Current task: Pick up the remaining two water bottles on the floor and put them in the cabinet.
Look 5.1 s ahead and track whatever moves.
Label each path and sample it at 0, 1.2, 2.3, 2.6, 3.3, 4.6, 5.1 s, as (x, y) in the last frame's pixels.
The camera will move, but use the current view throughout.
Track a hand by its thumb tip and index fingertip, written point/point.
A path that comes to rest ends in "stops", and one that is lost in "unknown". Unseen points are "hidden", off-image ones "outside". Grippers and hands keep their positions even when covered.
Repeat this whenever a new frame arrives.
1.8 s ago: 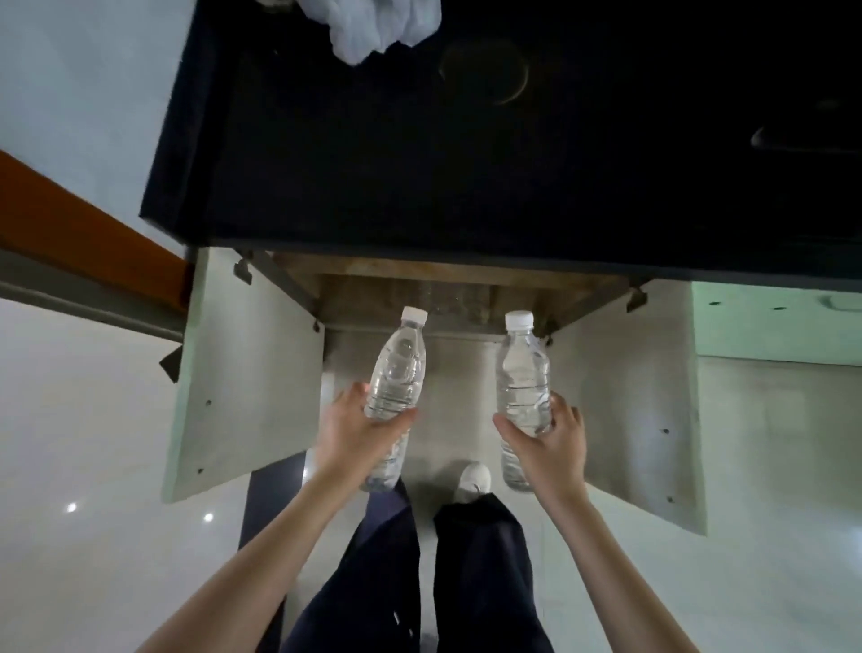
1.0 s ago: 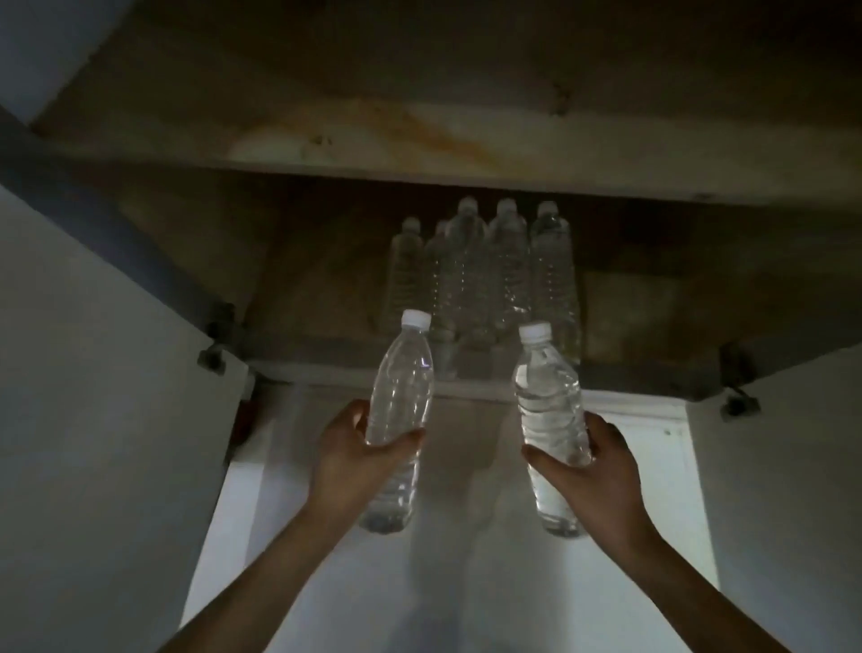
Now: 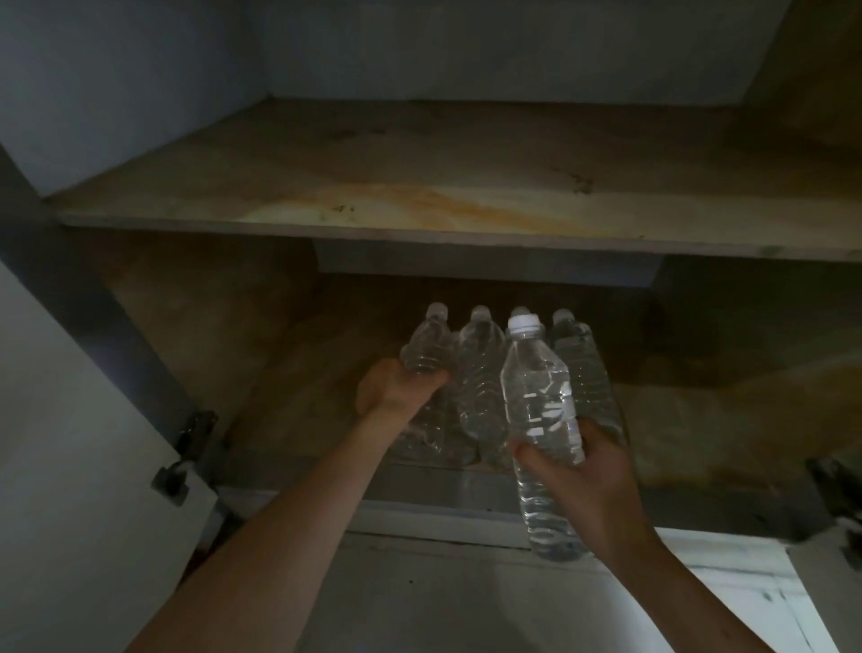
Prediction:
clear ribbed water bottle: (541, 434) (635, 439) (680, 473) (659, 451) (643, 420) stops
left hand: (455, 365)/(427, 387) (471, 412)/(438, 359) (561, 438)/(560, 395) (534, 430)/(533, 387) (535, 430)/(537, 388) (588, 474)/(578, 447) (583, 466)/(579, 447)
right hand: (512, 448)/(529, 426) (602, 445)/(622, 432) (687, 518)/(700, 483) (646, 494)/(659, 470) (643, 439)/(655, 418) (624, 478)/(659, 434) (620, 470)/(657, 433)

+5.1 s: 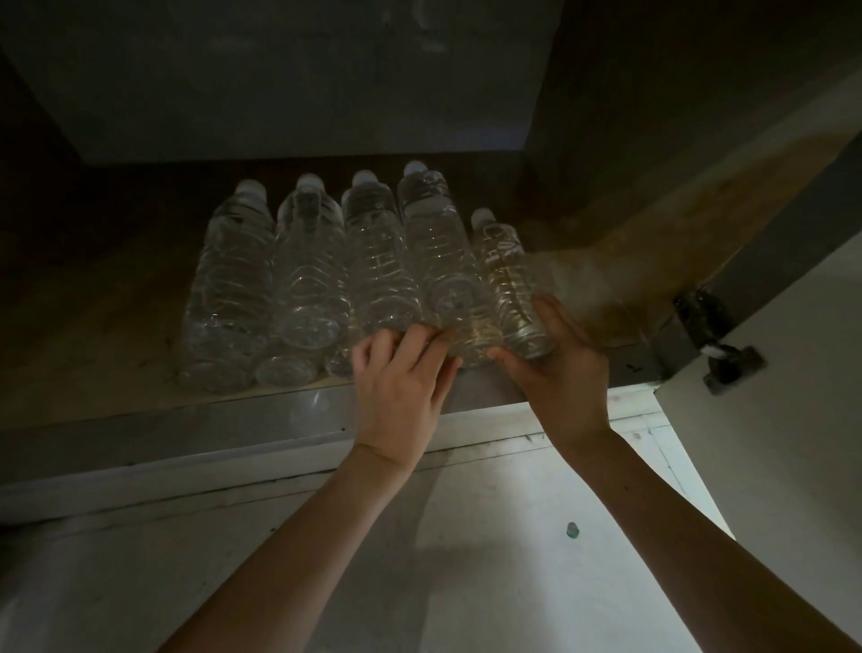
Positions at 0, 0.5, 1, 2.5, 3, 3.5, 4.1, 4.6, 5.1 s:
left hand: (450, 352)/(443, 331) (435, 323)/(434, 284) (438, 303)/(426, 253) (323, 328)/(302, 264) (308, 318)/(297, 259) (219, 335)/(198, 273) (222, 324)/(202, 263) (229, 324)/(201, 262) (344, 361)/(283, 272)
right hand: (490, 348)/(530, 298) (520, 352)/(528, 299) (521, 337)/(529, 290) (393, 314)/(392, 246) (396, 306)/(377, 251) (303, 321)/(284, 253) (310, 313)/(291, 260) (312, 317)/(294, 256) (389, 338)/(375, 266)

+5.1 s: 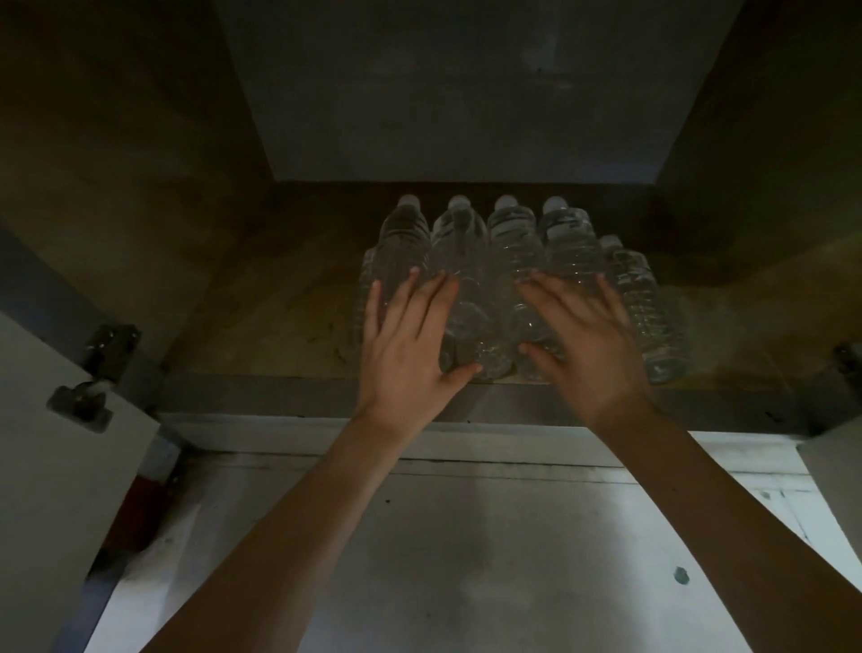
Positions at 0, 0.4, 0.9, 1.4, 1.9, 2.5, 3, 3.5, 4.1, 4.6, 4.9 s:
left hand: (484, 361)/(447, 278) (480, 354)/(447, 281) (495, 346)/(466, 273) (510, 314)/(519, 274) (508, 313)/(516, 277) (537, 323)/(534, 278) (566, 321)/(573, 286) (566, 320)/(569, 285) (565, 327)/(563, 286) (504, 307)/(488, 266) (484, 311)/(472, 274)
right hand: (524, 346)/(523, 281) (535, 320)/(523, 276) (568, 324)/(574, 268) (553, 359)/(581, 275) (563, 345)/(581, 276) (587, 359)/(620, 286) (605, 370)/(624, 319) (601, 364)/(628, 310) (588, 327)/(606, 271) (551, 312)/(554, 260) (524, 311)/(515, 263)

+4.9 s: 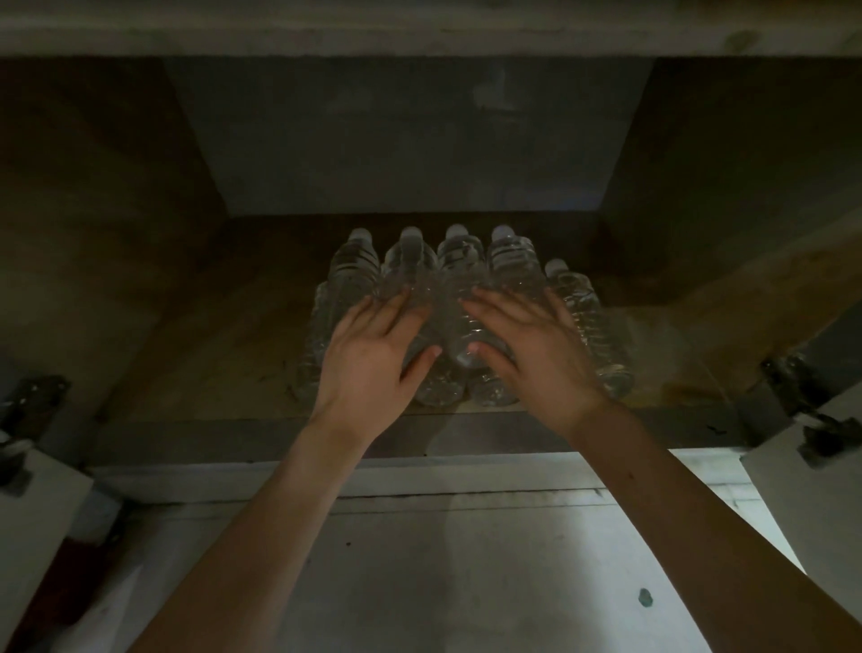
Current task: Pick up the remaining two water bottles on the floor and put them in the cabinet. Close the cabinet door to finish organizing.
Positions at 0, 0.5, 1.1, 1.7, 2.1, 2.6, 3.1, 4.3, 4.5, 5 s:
left hand: (432, 343)/(420, 306) (432, 346)/(423, 314) (377, 342)/(362, 302) (372, 346)/(351, 298) (376, 347)/(370, 309) (364, 573)/(359, 514) unknown
right hand: (471, 342)/(461, 294) (477, 339)/(465, 302) (483, 345)/(468, 302) (484, 345)/(469, 303) (484, 347)/(476, 305) (501, 535)/(509, 486) unknown

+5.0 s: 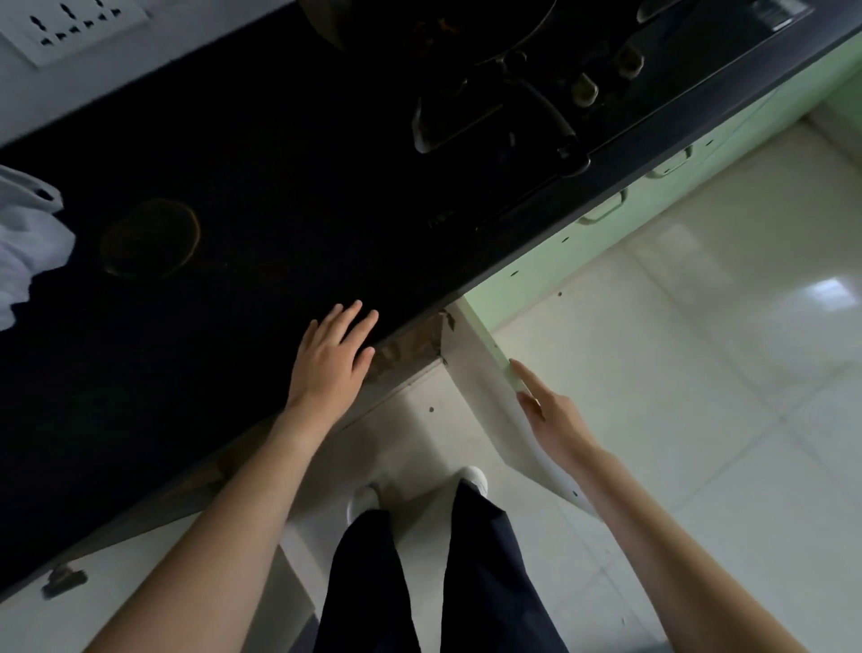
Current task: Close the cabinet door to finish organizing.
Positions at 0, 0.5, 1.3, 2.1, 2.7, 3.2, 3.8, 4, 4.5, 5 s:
pale green cabinet door: (505, 404) (444, 413) (414, 398) (374, 375) (375, 371) (339, 420) stops
pale green cabinet door: (121, 592) (121, 592) (121, 592) (121, 592) (121, 592) (121, 592) (121, 592) (121, 592) (121, 592) outside
left hand: (368, 347)/(369, 310) (313, 376)/(328, 344) (291, 390)/(313, 364) (293, 381)/(315, 354) (292, 382)/(314, 355) (170, 405)/(206, 368) (37, 540)/(43, 504) outside outside outside
right hand: (524, 393)/(514, 363) (413, 425)/(433, 381) (347, 474)/(393, 392) (289, 430)/(361, 373) (280, 406)/(349, 363) (281, 426)/(304, 374) (144, 462)/(139, 423) (94, 541)/(61, 517) (33, 643)/outside (109, 554)/(50, 569)

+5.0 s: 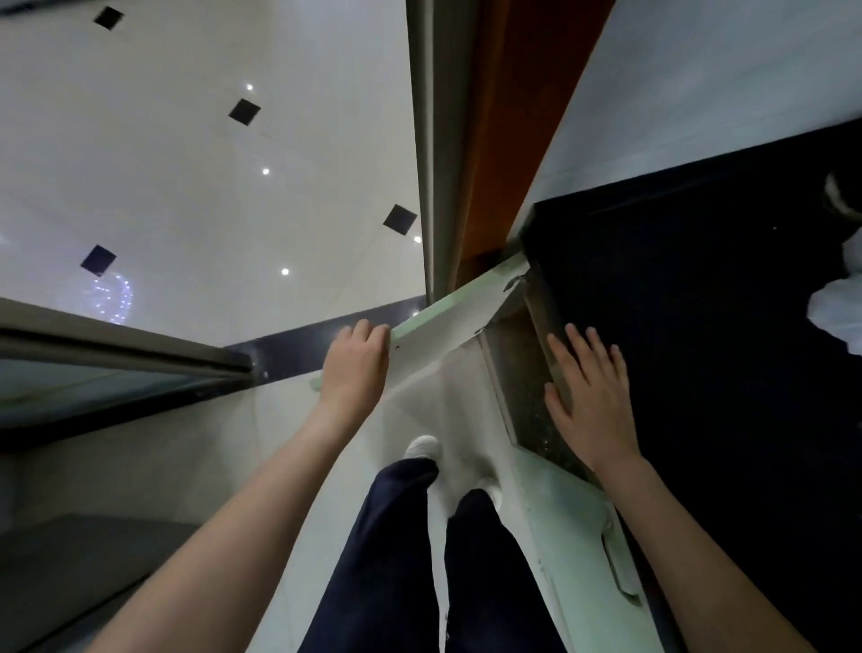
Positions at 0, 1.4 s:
pale green cabinet door: (424, 337) (527, 352)
left hand: (382, 352)/(381, 342) (584, 462)/(575, 407)
right hand: (551, 385)/(556, 337) (614, 445)/(611, 397)

